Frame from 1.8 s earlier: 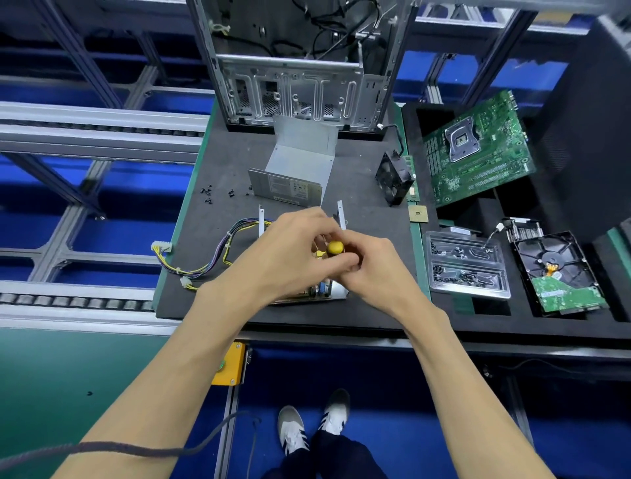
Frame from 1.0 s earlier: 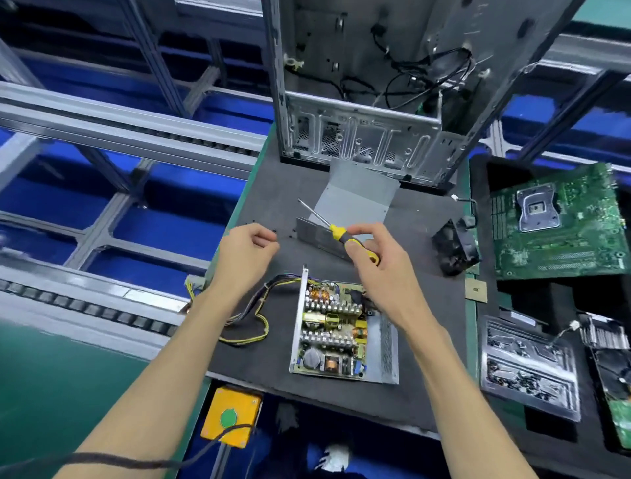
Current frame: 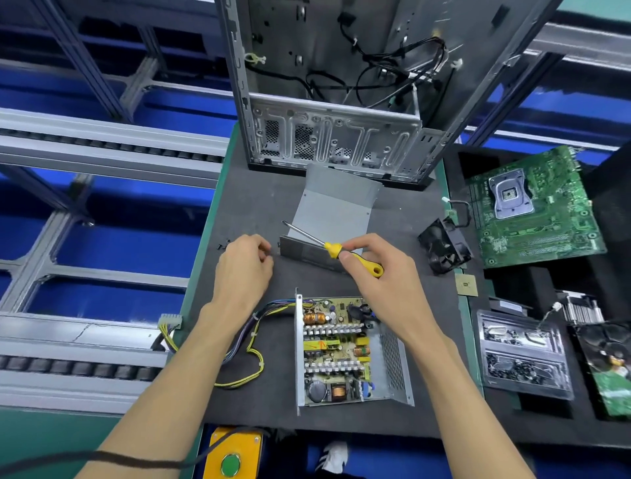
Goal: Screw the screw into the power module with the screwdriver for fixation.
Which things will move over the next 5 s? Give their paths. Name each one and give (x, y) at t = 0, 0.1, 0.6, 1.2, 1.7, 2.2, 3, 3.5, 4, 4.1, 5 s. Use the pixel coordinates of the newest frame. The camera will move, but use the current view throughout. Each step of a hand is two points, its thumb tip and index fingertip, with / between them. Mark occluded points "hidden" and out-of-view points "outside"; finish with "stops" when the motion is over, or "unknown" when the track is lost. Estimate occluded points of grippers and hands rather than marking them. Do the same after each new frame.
yellow and black screwdriver: (335, 251) (338, 253) (345, 250) (341, 245) (363, 266) (406, 295) (409, 283) (433, 255) (390, 272) stops
small black screw: hidden hidden hidden hidden (301, 232) (338, 260) (346, 254) (384, 274) hidden hidden hidden
left hand: (266, 253)/(268, 246) (267, 255)/(269, 248) (266, 250)/(262, 238) (265, 230)/(269, 230) (293, 237)/(303, 228) (329, 265)/(339, 257) (340, 251)/(354, 249) (347, 281)/(347, 284) (363, 310)/(354, 303) (363, 310)/(364, 299) (364, 312)/(368, 301)
right hand: (343, 251)/(341, 255) (346, 254)/(345, 257) (353, 251)/(351, 253) (349, 247)/(347, 250) (370, 267)/(371, 271) (413, 298)/(414, 301) (419, 293)/(426, 288) (435, 254)/(438, 259) (386, 271)/(387, 275) (385, 271)/(387, 275) (379, 274)/(383, 279)

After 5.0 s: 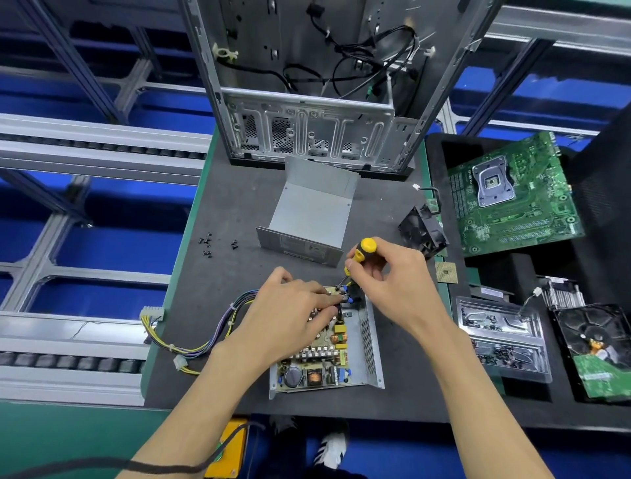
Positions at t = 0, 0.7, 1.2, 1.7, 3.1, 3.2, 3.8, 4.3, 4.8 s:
yellow and black screwdriver: (358, 259) (354, 261) (352, 251) (357, 259) (347, 257) (348, 256) (346, 251) stops
left hand: (337, 300)/(343, 289) (332, 278)/(339, 283) (350, 263)/(372, 257) (369, 260)/(374, 241) (344, 263)/(364, 252) (352, 269)/(370, 251) (348, 252)/(358, 243) (355, 254)/(360, 236) (354, 252)/(369, 239)
right hand: (350, 261)/(353, 267) (334, 265)/(363, 270) (346, 274)/(343, 267) (348, 270)/(354, 266) (340, 268)/(346, 262) (343, 267)/(336, 253) (341, 266)/(341, 259) (344, 266)/(352, 263) (344, 266)/(335, 253)

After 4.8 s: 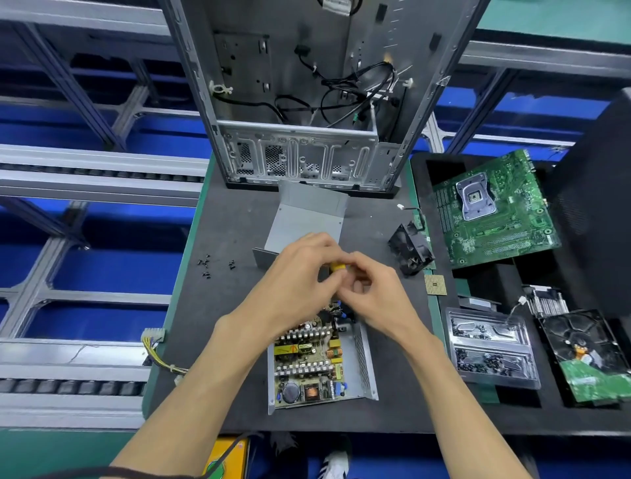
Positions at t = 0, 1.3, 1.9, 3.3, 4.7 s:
yellow and black screwdriver: (338, 269) (265, 254) (329, 242) (361, 248) (324, 252)
small black screw: hidden hidden (268, 239) (303, 241) (284, 268)
left hand: (345, 270)/(358, 257) (205, 273)/(208, 278) (262, 246)/(269, 243) (297, 237)/(308, 238) (279, 319)/(280, 308)
right hand: (336, 283)/(328, 271) (286, 256)/(280, 250) (355, 244)/(347, 241) (384, 249)/(381, 246) (337, 245)/(338, 246)

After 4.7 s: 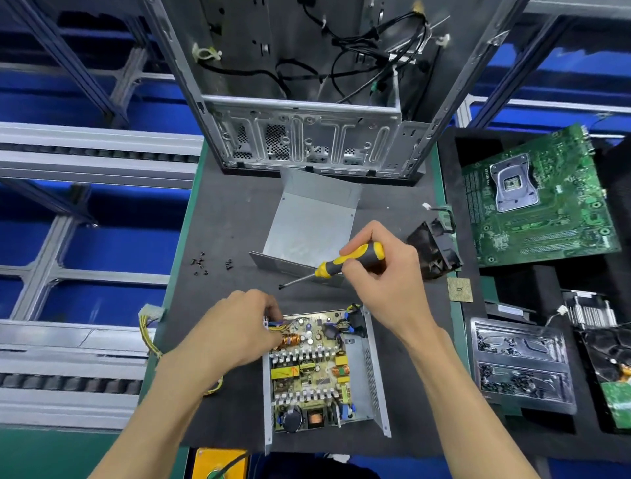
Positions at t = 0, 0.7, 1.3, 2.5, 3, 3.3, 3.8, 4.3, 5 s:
yellow and black screwdriver: (330, 268) (339, 276) (333, 283) (304, 284) (287, 286) (281, 289) (286, 294) (281, 295) (289, 289)
small black screw: (281, 286) (295, 297) (295, 303) hidden hidden hidden hidden hidden hidden
left hand: (279, 334)/(281, 318) (279, 320)/(284, 312) (298, 328)/(277, 309) (304, 337)/(280, 314) (311, 293)/(287, 282) (286, 301)/(302, 286) (296, 301)/(300, 294) (301, 305)/(303, 284) (311, 294)/(304, 279)
right hand: (347, 259)/(347, 260) (346, 270)/(350, 268) (333, 277)/(341, 277) (299, 290)/(295, 283) (281, 297)/(299, 292) (279, 302)/(287, 295) (281, 304)/(290, 297) (277, 303)/(283, 298) (286, 298)/(289, 290)

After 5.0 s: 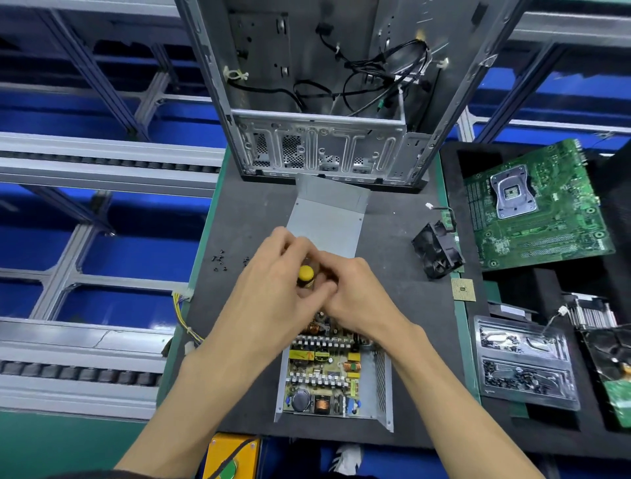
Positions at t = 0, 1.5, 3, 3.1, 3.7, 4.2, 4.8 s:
yellow and black screwdriver: (306, 276) (294, 247) (343, 297) (350, 304) (398, 345) (376, 414) (326, 451)
small black screw: hidden hidden (273, 282) (280, 290) (320, 322) (306, 451) hidden
left hand: (325, 278)/(319, 265) (227, 262)/(227, 262) (266, 280)/(271, 279) (273, 289)/(279, 288) (287, 314)/(301, 317) (253, 381)/(271, 379) (252, 396)/(275, 385)
right hand: (302, 285)/(304, 279) (322, 247)/(309, 243) (376, 297)/(365, 297) (384, 306)/(374, 305) (432, 348)/(423, 350) (390, 404)/(396, 412) (322, 451)/(329, 442)

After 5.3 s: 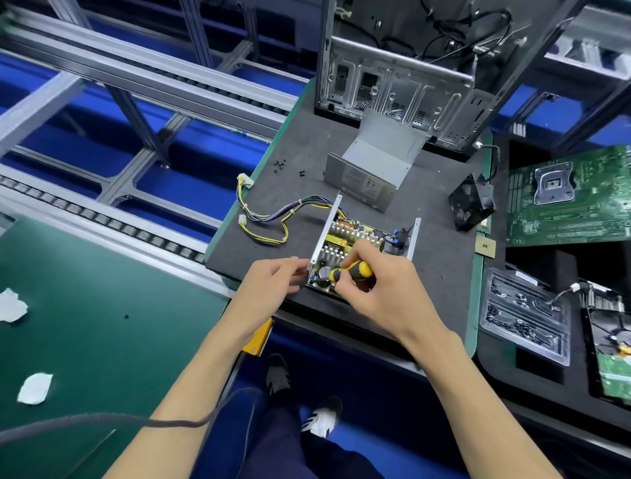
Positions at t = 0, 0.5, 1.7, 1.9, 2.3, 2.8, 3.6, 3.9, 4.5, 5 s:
yellow and black screwdriver: (345, 274) (345, 276) (334, 255) (320, 251) (322, 250) (327, 245) (329, 247) (318, 249) (338, 245) (341, 243)
left hand: (292, 258)/(313, 258) (294, 260)/(313, 258) (306, 231)/(309, 237) (340, 253)/(324, 244) (337, 255)/(336, 235) (326, 251)/(339, 237) (330, 255)/(342, 244) (335, 256)/(337, 245) (335, 256)/(348, 236) (354, 253)/(365, 237)
right hand: (343, 273)/(349, 268) (340, 274)/(347, 270) (319, 262)/(328, 260) (316, 264)/(317, 257) (314, 263)/(324, 261) (317, 263)/(327, 257) (322, 262)/(321, 252) (317, 265)/(329, 264) (326, 258)/(328, 248) (324, 251)/(326, 244)

